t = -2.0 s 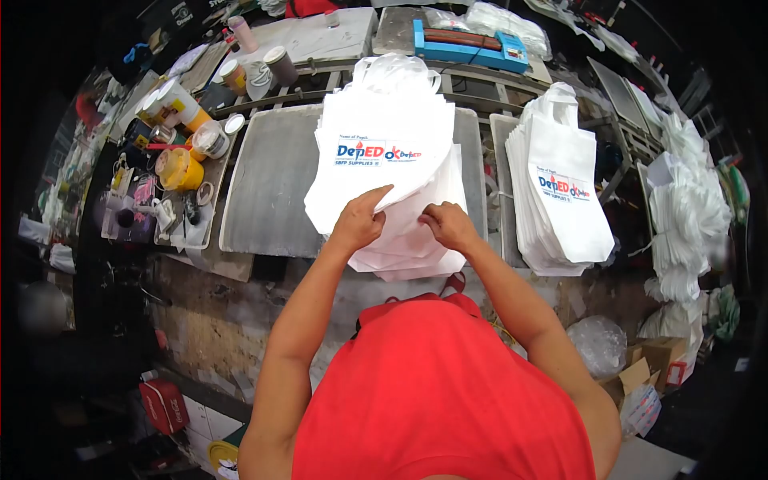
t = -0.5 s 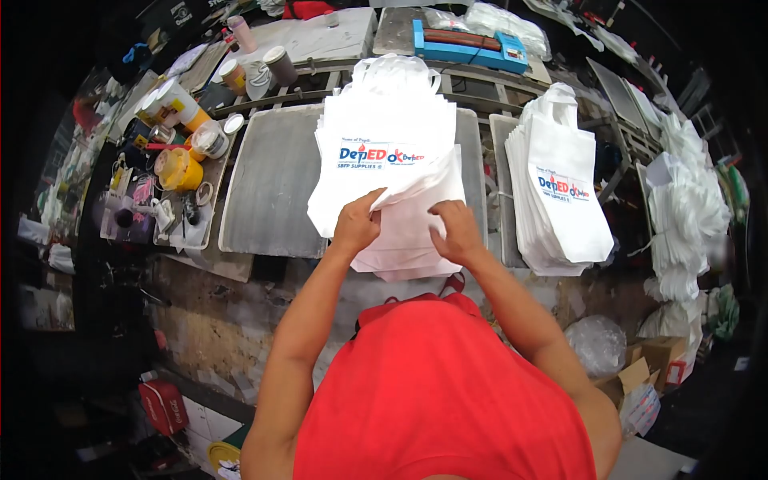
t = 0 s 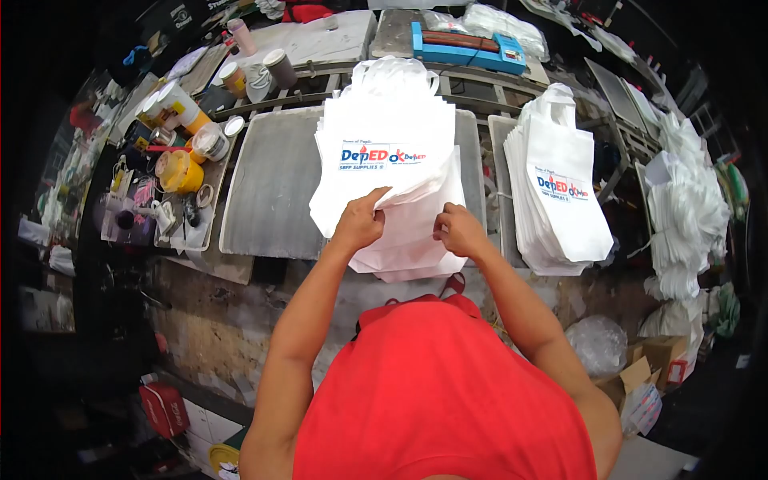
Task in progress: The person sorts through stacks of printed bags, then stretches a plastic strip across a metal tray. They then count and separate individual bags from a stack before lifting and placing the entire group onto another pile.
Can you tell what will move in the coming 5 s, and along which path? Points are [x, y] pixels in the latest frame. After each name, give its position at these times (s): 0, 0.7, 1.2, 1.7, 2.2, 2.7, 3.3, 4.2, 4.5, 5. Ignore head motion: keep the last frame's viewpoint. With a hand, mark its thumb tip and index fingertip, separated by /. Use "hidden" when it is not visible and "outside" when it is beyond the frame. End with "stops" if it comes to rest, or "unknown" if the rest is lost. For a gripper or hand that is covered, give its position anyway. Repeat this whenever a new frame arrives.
right hand: [438, 228]/[437, 227] [432, 207]/[433, 202] [432, 221]/[429, 214] [436, 238]/[433, 231] [438, 212]/[451, 207] [436, 214]/[438, 217] [428, 241]/[421, 221] [428, 223]/[426, 210] [420, 205]/[421, 196] [440, 229]/[437, 226]

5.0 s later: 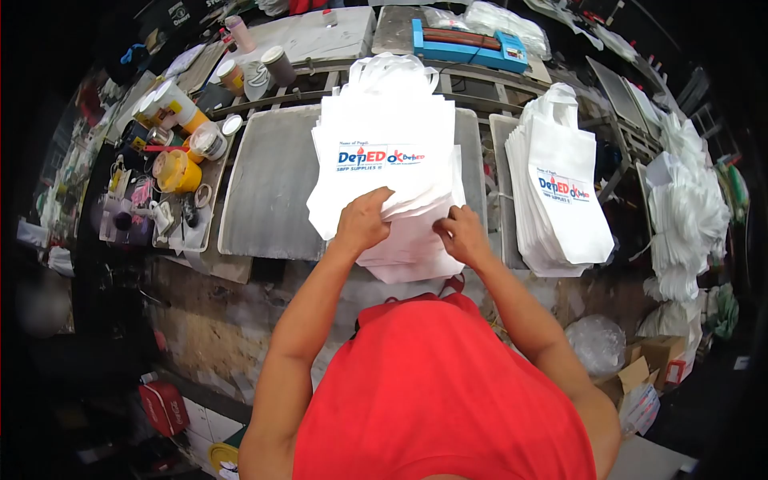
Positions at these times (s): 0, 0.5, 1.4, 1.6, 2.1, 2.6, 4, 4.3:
left hand: [382, 214]/[390, 188] [383, 214]/[388, 190] [387, 213]/[392, 187] [386, 212]/[392, 187] [386, 212]/[392, 187] [380, 210]/[386, 184] [382, 213]/[388, 188] [377, 202]/[378, 177]
right hand: [439, 231]/[437, 228] [435, 217]/[435, 216] [441, 230]/[433, 225] [442, 228]/[434, 223] [436, 229]/[434, 224] [422, 236]/[419, 210] [423, 220]/[417, 217] [426, 232]/[429, 214]

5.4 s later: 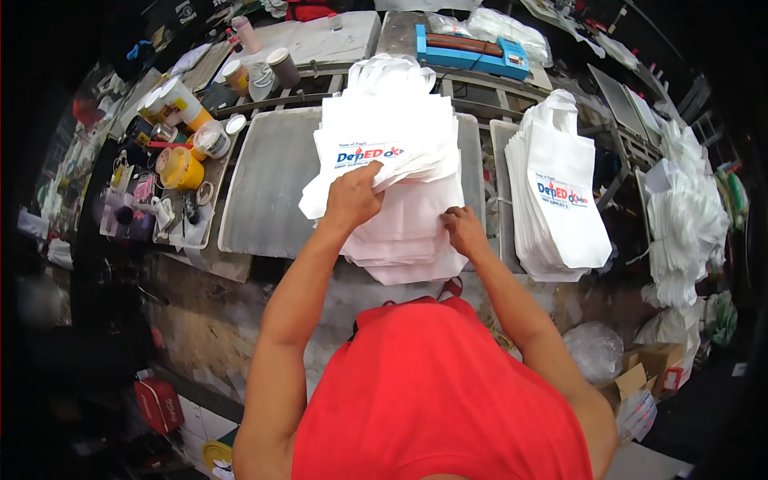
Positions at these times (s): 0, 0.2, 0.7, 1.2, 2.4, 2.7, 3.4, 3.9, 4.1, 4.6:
left hand: [377, 186]/[380, 164] [377, 188]/[380, 166] [386, 194]/[384, 171] [383, 188]/[383, 165] [387, 193]/[389, 167] [387, 195]/[392, 171] [383, 195]/[388, 174] [388, 199]/[385, 169] [383, 201]/[381, 171] [378, 200]/[382, 173]
right hand: [449, 224]/[441, 215] [448, 217]/[445, 213] [434, 202]/[430, 198] [430, 237]/[430, 224] [425, 238]/[422, 222] [425, 237]/[427, 235] [428, 231]/[431, 229] [416, 202]/[417, 198] [408, 228]/[409, 210] [404, 265]/[402, 245]

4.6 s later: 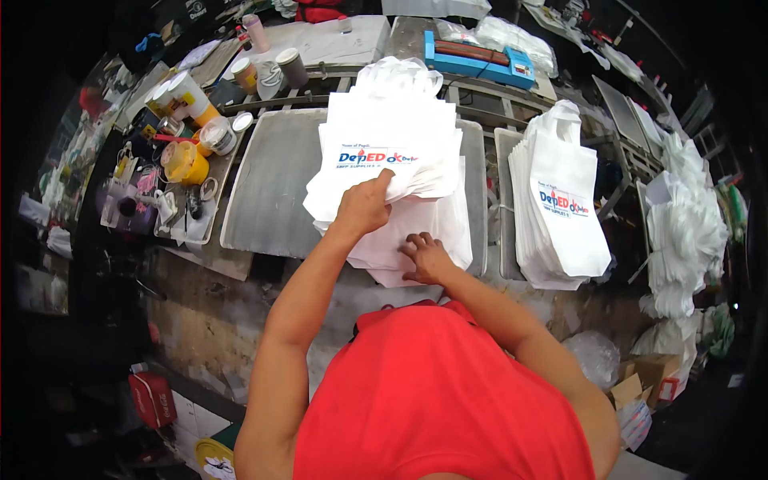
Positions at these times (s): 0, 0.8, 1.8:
right hand: [406, 267]/[404, 247] [411, 221]/[412, 207] [424, 237]/[424, 231]

